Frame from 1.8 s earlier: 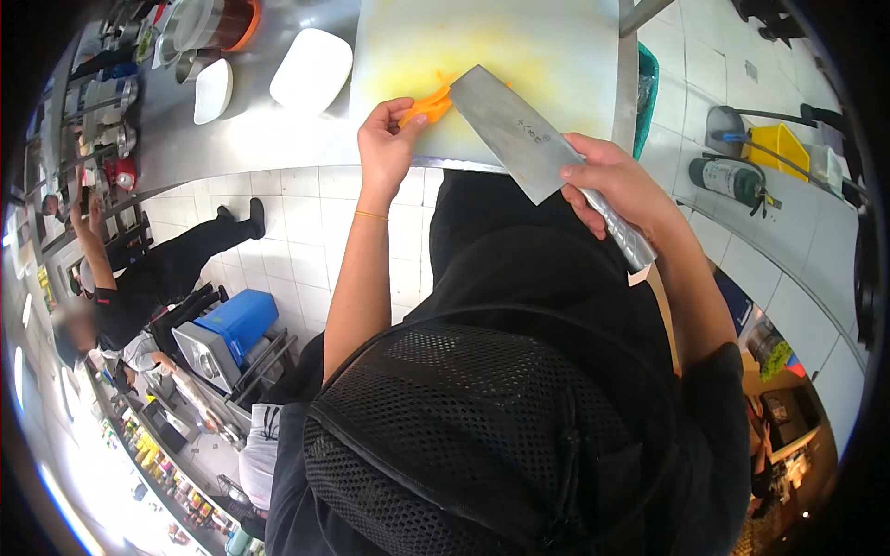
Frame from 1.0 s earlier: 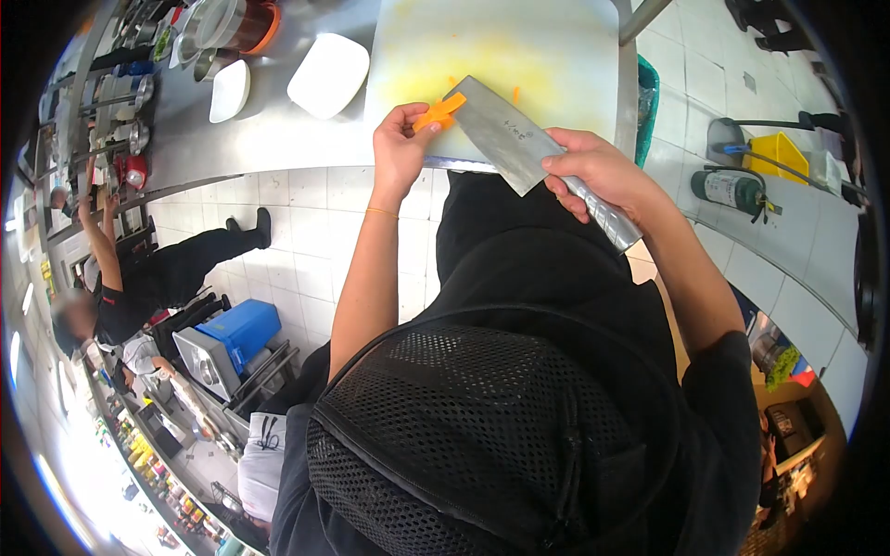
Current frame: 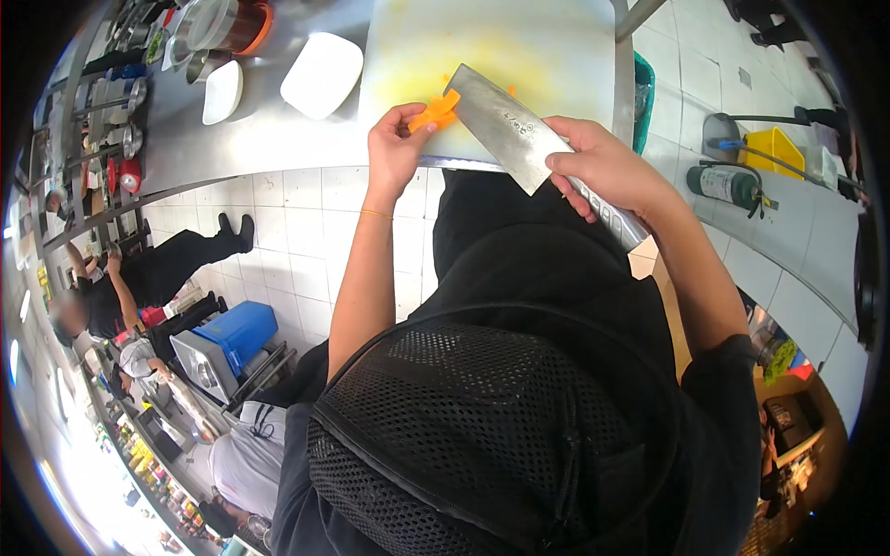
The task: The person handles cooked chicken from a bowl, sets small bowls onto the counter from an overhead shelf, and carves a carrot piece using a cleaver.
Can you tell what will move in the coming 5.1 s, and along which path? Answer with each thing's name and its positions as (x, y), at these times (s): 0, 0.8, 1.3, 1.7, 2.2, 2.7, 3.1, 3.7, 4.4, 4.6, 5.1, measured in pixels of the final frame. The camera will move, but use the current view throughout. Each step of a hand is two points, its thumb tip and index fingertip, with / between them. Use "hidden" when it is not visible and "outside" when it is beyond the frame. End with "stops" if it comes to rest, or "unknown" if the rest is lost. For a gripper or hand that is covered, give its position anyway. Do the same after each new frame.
steel cleaver: (528, 146) (534, 129) (535, 147) (527, 148) (525, 151) (496, 136) (493, 130) (510, 138) (506, 135) (501, 132) (511, 143)
right hand: (555, 161)/(537, 149) (545, 157)/(531, 128) (553, 164)/(537, 152) (547, 164)/(540, 160) (550, 168)/(529, 149) (517, 155)/(504, 133) (510, 140)/(499, 118) (527, 149)/(512, 133) (519, 144)/(510, 135) (514, 142)/(507, 132) (531, 162)/(518, 150)

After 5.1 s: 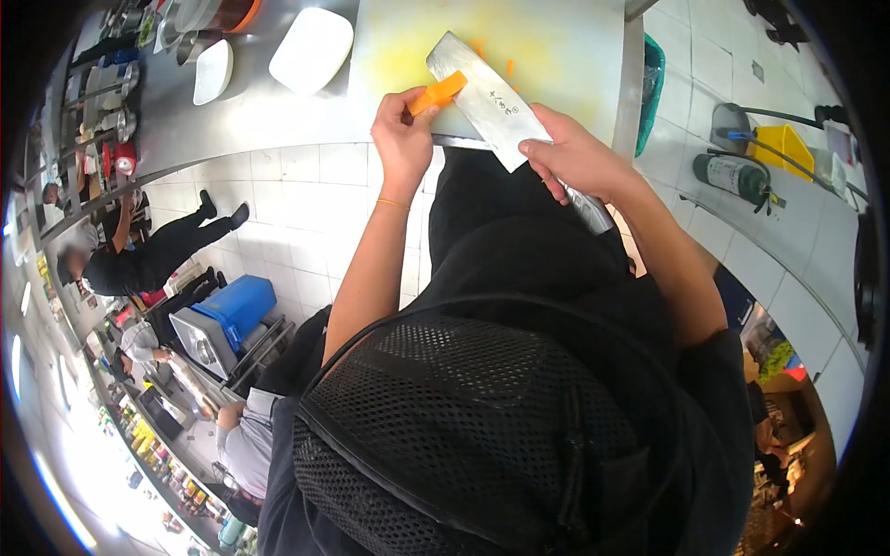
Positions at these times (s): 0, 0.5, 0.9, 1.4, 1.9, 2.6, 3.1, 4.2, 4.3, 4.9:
steel cleaver: (508, 122) (525, 134) (525, 130) (523, 132) (509, 131) (519, 133) (509, 125) (500, 125) (512, 137) (517, 125)
right hand: (528, 143)/(516, 129) (542, 150)/(527, 131) (544, 149)/(532, 138) (544, 151)/(530, 136) (528, 150)/(523, 135) (538, 151)/(525, 138) (525, 143)/(522, 139) (526, 151)/(527, 131) (533, 155)/(534, 136) (539, 138)/(529, 127)

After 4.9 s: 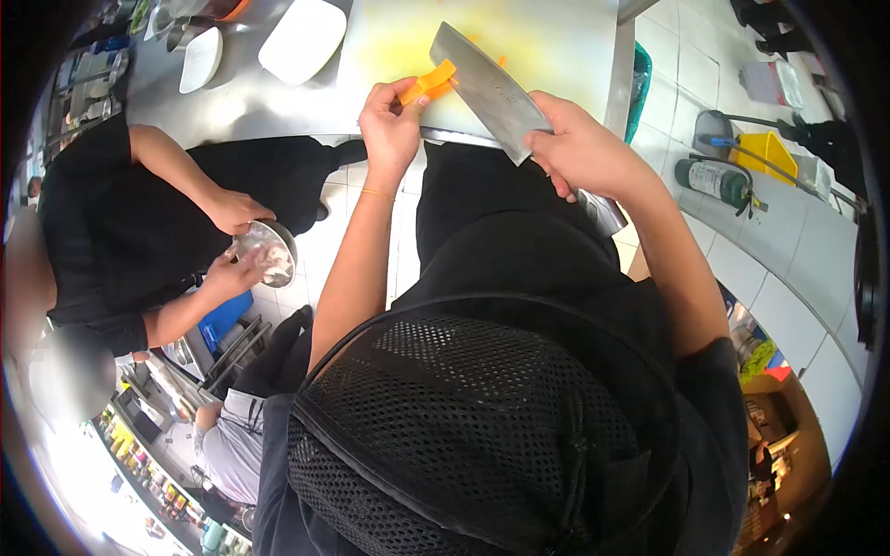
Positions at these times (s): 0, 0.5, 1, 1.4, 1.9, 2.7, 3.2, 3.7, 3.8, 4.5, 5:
steel cleaver: (512, 118) (514, 121) (502, 110) (498, 106) (510, 115) (496, 111) (525, 106) (515, 112) (516, 113) (526, 97) (527, 119)
right hand: (534, 131)/(523, 121) (533, 135)/(525, 130) (516, 123)/(515, 119) (511, 124)/(505, 118) (525, 131)/(514, 123) (522, 128)/(512, 103) (542, 123)/(530, 100) (535, 130)/(524, 118) (536, 129)/(524, 118) (546, 124)/(527, 92) (550, 138)/(531, 113)

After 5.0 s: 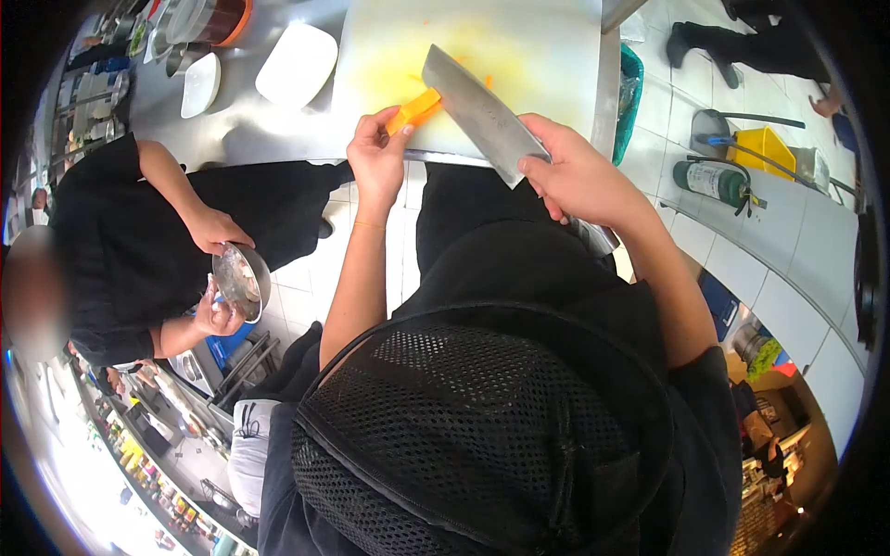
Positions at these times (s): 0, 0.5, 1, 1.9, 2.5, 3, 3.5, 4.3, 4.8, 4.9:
steel cleaver: (506, 139) (501, 142) (516, 141) (525, 128) (504, 146) (505, 144) (505, 145) (515, 124) (502, 144) (502, 144)
right hand: (528, 157)/(511, 133) (523, 163)/(506, 141) (540, 151)/(523, 118) (554, 145)/(536, 109) (529, 162)/(507, 144) (533, 163)/(507, 130) (532, 158)/(508, 128) (537, 139)/(515, 105) (525, 155)/(499, 127) (525, 156)/(499, 127)

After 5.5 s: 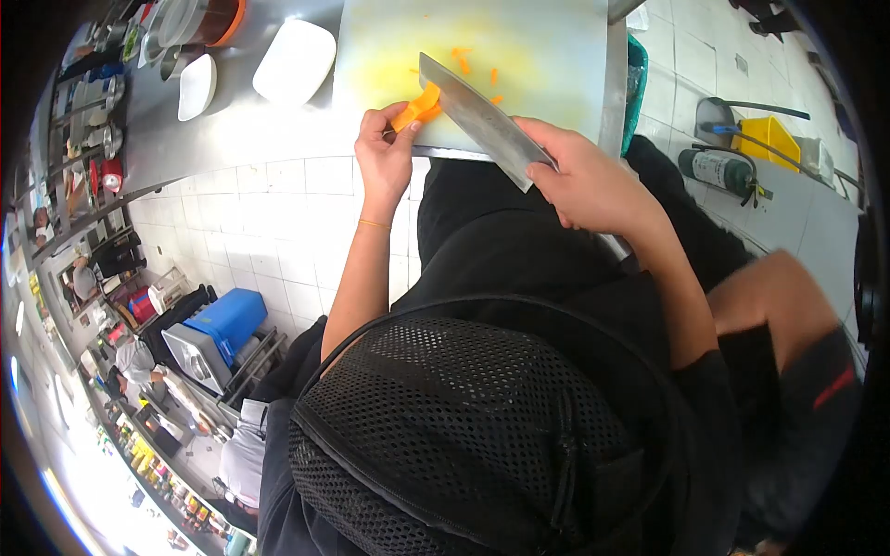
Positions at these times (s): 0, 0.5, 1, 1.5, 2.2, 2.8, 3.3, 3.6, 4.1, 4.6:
steel cleaver: (509, 145) (502, 143) (527, 135) (535, 47) (527, 32) (527, 32) (530, 48) (533, 90) (520, 141) (515, 141)
carved carrot piece: (419, 107) (416, 107) (420, 106) (442, 112) (488, 128) (479, 130) (418, 109) stops
left hand: (417, 120)/(407, 106) (416, 120)/(407, 105) (412, 114)/(406, 102) (422, 113)/(422, 99) (480, 137)/(478, 107) (452, 130)/(458, 107) (411, 115)/(403, 103) stops
right hand: (543, 160)/(509, 121) (536, 159)/(507, 126) (552, 151)/(527, 111) (560, 99)/(551, 57) (514, 120)/(494, 85) (512, 83)/(496, 68) (556, 90)/(555, 59) (555, 107)/(549, 79) (542, 159)/(528, 145) (538, 153)/(523, 146)

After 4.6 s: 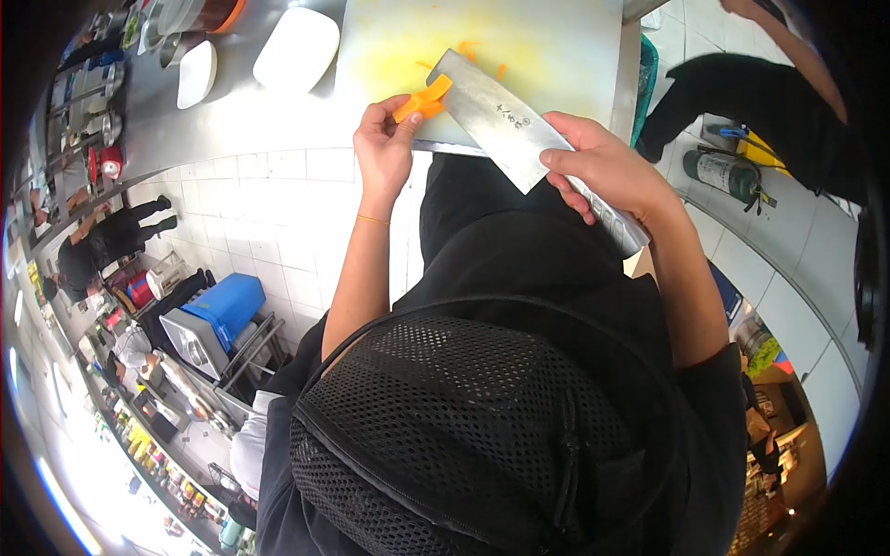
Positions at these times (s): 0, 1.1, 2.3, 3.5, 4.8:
steel cleaver: (521, 142) (516, 142) (537, 121) (537, 143) (510, 157)
right hand: (544, 154)/(529, 146) (539, 157)/(525, 150) (552, 146)/(536, 120) (553, 166)/(545, 150) (540, 171)/(521, 139)

